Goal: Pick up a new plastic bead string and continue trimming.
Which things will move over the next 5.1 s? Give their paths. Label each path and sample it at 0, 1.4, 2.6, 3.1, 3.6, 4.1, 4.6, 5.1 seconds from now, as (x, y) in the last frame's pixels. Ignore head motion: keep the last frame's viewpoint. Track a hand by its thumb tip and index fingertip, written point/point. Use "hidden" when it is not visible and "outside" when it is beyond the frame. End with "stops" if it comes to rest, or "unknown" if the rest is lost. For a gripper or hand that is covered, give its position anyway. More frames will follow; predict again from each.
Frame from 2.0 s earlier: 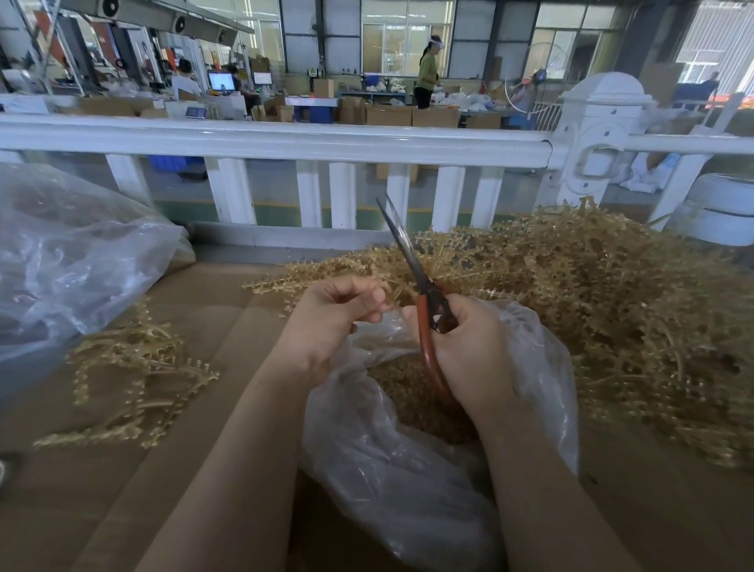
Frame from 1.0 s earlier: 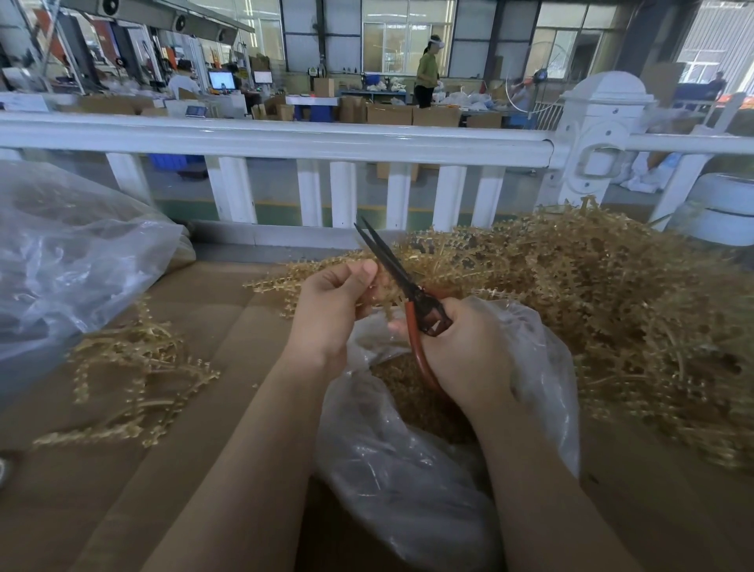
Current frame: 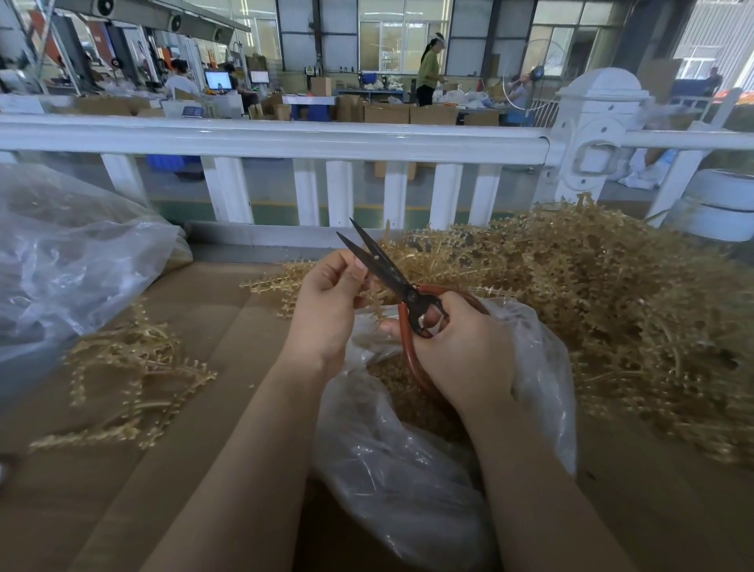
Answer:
red-handled scissors: (412, 298) (451, 280) (463, 268) (460, 277) (451, 279) (426, 291) (406, 298) (406, 300)
gold plastic bead string: (372, 287) (399, 289) (404, 304) (395, 269) (392, 296) (356, 274) (338, 262) (329, 258)
left hand: (360, 259)/(377, 269) (367, 283)/(384, 282) (417, 340)/(417, 303) (399, 276)/(367, 278) (412, 295)/(406, 302) (382, 268)/(381, 263) (366, 264)/(359, 246) (360, 264)/(358, 249)
right hand: (383, 318)/(426, 329) (410, 305)/(429, 304) (410, 314)/(422, 299) (417, 293)/(423, 291) (406, 300)/(419, 296) (394, 308)/(415, 314) (375, 328)/(409, 318) (376, 329)/(409, 325)

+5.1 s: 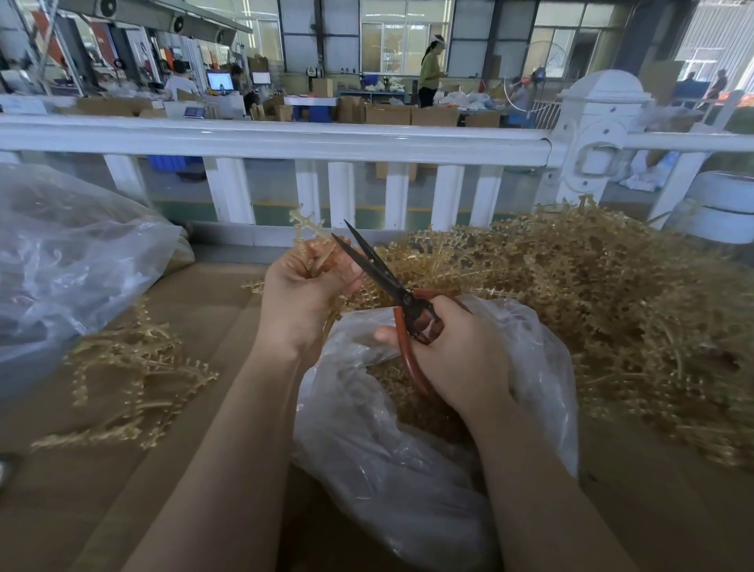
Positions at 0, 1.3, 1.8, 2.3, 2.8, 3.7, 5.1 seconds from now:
gold plastic bead string: (331, 259) (332, 265) (335, 276) (337, 280) (340, 282) (340, 293) (355, 298)
left hand: (362, 265)/(360, 251) (357, 270)/(363, 264) (362, 281)/(370, 282) (367, 285)/(378, 286) (368, 294)/(374, 294) (352, 272)/(365, 271) (361, 271)/(370, 270)

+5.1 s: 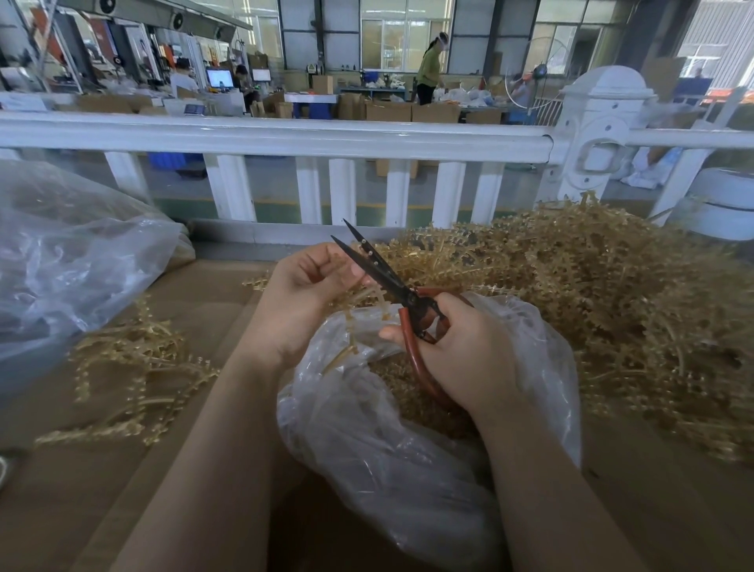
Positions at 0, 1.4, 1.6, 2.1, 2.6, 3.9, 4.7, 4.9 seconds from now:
red-handled scissors: (411, 301) (414, 297) (413, 298) (413, 299) (417, 295) (478, 272) (429, 290) (412, 301)
gold plastic bead string: (357, 295) (360, 295) (361, 295) (363, 295) (360, 294) (408, 319) (357, 250) (357, 255)
left hand: (364, 268)/(372, 266) (362, 257)/(372, 261) (367, 260)/(376, 261) (370, 263)/(378, 262) (359, 258)/(365, 267) (423, 337)/(421, 333) (368, 269)/(367, 267) (368, 268)/(369, 269)
right hand: (383, 326)/(409, 316) (380, 329)/(416, 329) (379, 330)/(411, 322) (382, 329)/(404, 318) (387, 324)/(407, 330) (437, 291)/(435, 294) (395, 310)/(419, 320) (382, 323)/(406, 311)

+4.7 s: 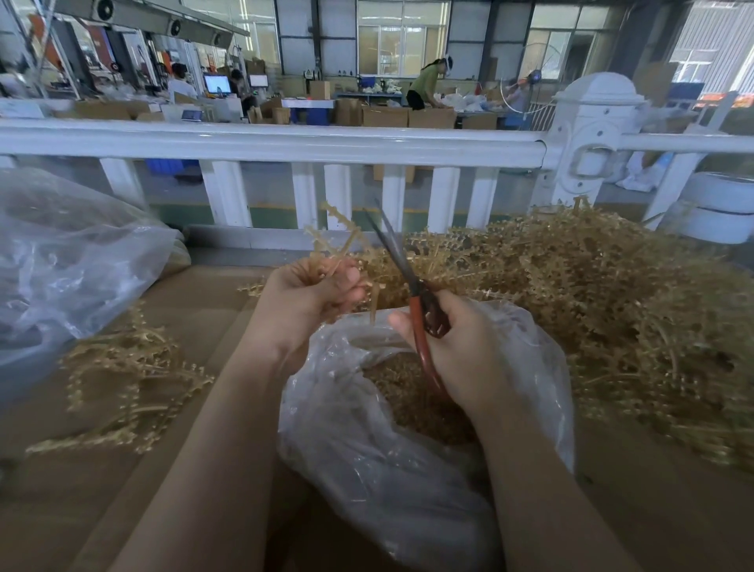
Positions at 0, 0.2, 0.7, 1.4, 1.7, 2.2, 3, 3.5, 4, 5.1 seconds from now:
red-handled scissors: (422, 295) (405, 306) (404, 307) (415, 298) (417, 298) (404, 306) stops
gold plastic bead string: (350, 256) (350, 261) (347, 269) (347, 259) (347, 257) (350, 258) (343, 260) (346, 260) (344, 259) (359, 281)
left hand: (361, 274)/(359, 273) (360, 274)/(361, 275) (360, 283)/(366, 282) (357, 272)/(361, 275) (355, 269)/(360, 272) (350, 275)/(354, 276) (363, 273)/(367, 276) (361, 273)/(360, 272) (345, 257)/(345, 251) (365, 287)/(364, 289)
right hand: (388, 315)/(412, 325) (376, 328)/(399, 316) (378, 327)/(404, 315) (384, 324)/(410, 332) (391, 320)/(411, 332) (375, 329)/(408, 324) (379, 326)/(424, 338) (381, 322)/(426, 338) (381, 322)/(422, 336) (374, 327)/(417, 325)

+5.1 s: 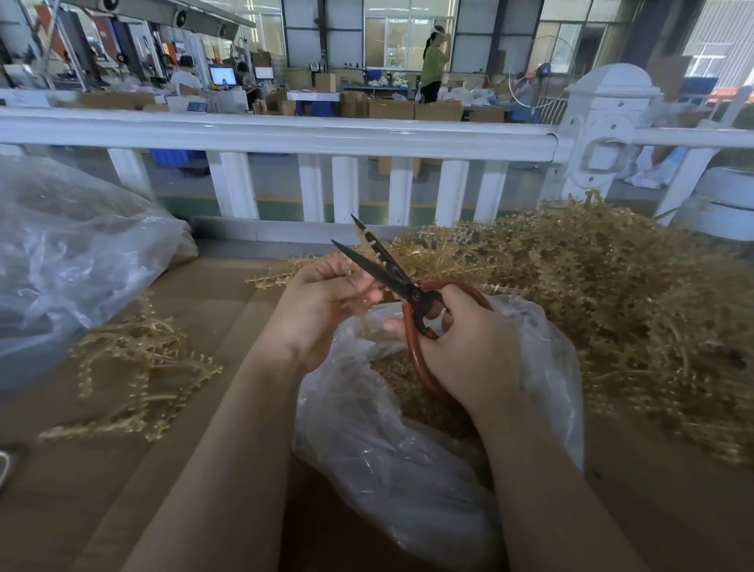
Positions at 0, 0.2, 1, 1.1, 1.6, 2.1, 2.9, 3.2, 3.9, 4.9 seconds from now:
red-handled scissors: (416, 297) (418, 297) (416, 299) (416, 300) (417, 297) (420, 297) (419, 297) (418, 296) (445, 283) (461, 277)
gold plastic bead string: (370, 274) (378, 271) (371, 283) (370, 282) (373, 283) (380, 293) (387, 297) (387, 296) (404, 294) (413, 262)
left hand: (376, 280)/(375, 281) (380, 278)/(380, 278) (362, 263)/(373, 264) (362, 263)/(375, 265) (364, 260)/(372, 266) (373, 273)/(384, 273) (376, 278)/(396, 270) (371, 277)/(395, 269) (383, 278)/(392, 286) (391, 287)/(395, 281)
right hand: (384, 320)/(426, 319) (392, 317)/(429, 322) (398, 315)/(439, 339) (394, 317)/(437, 341) (402, 312)/(441, 345) (391, 322)/(426, 329) (389, 322)/(413, 320) (388, 321)/(415, 324) (412, 303)/(412, 307) (427, 288)/(428, 299)

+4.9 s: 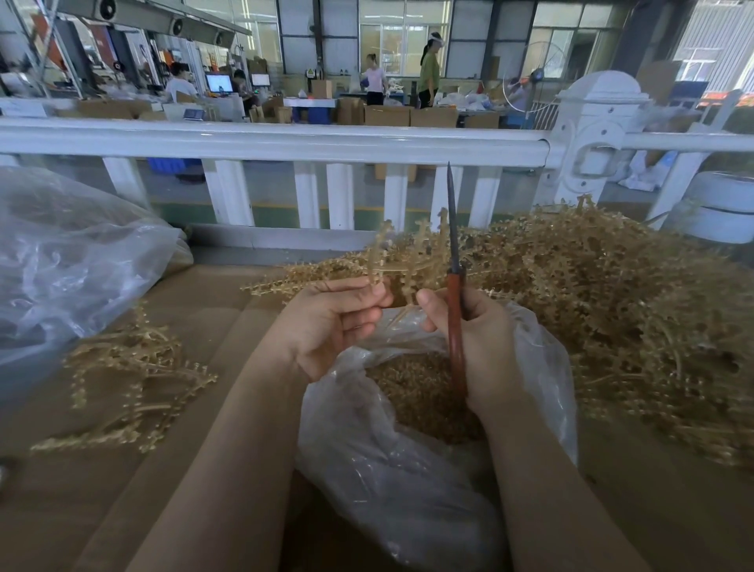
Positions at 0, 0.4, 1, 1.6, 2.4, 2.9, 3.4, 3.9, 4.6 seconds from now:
red-handled scissors: (455, 283) (445, 286) (432, 289) (415, 299) (409, 306) stops
gold plastic bead string: (406, 269) (400, 289) (407, 309) (376, 278) (348, 261) (345, 258) (343, 260) (351, 259) (354, 261)
left hand: (384, 294)/(389, 288) (390, 305)/(389, 308) (413, 335)/(413, 343) (363, 280)/(366, 280) (358, 277)/(371, 265) (357, 274)/(370, 271) (354, 276)/(362, 270) (359, 286)/(380, 279) (357, 285)/(375, 281)
right hand: (421, 294)/(422, 305) (409, 299)/(423, 310) (396, 303)/(410, 313) (384, 319)/(413, 321) (386, 323)/(420, 323) (378, 329)/(426, 344) (379, 331)/(409, 334) (381, 329)/(422, 337) (378, 331)/(420, 344)

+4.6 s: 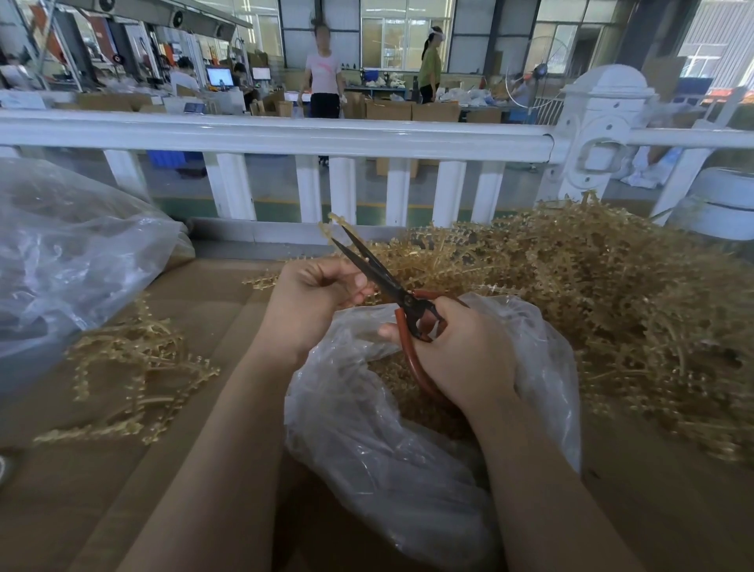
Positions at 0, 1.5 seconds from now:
left hand: (359, 280)/(377, 275) (350, 260)/(366, 269)

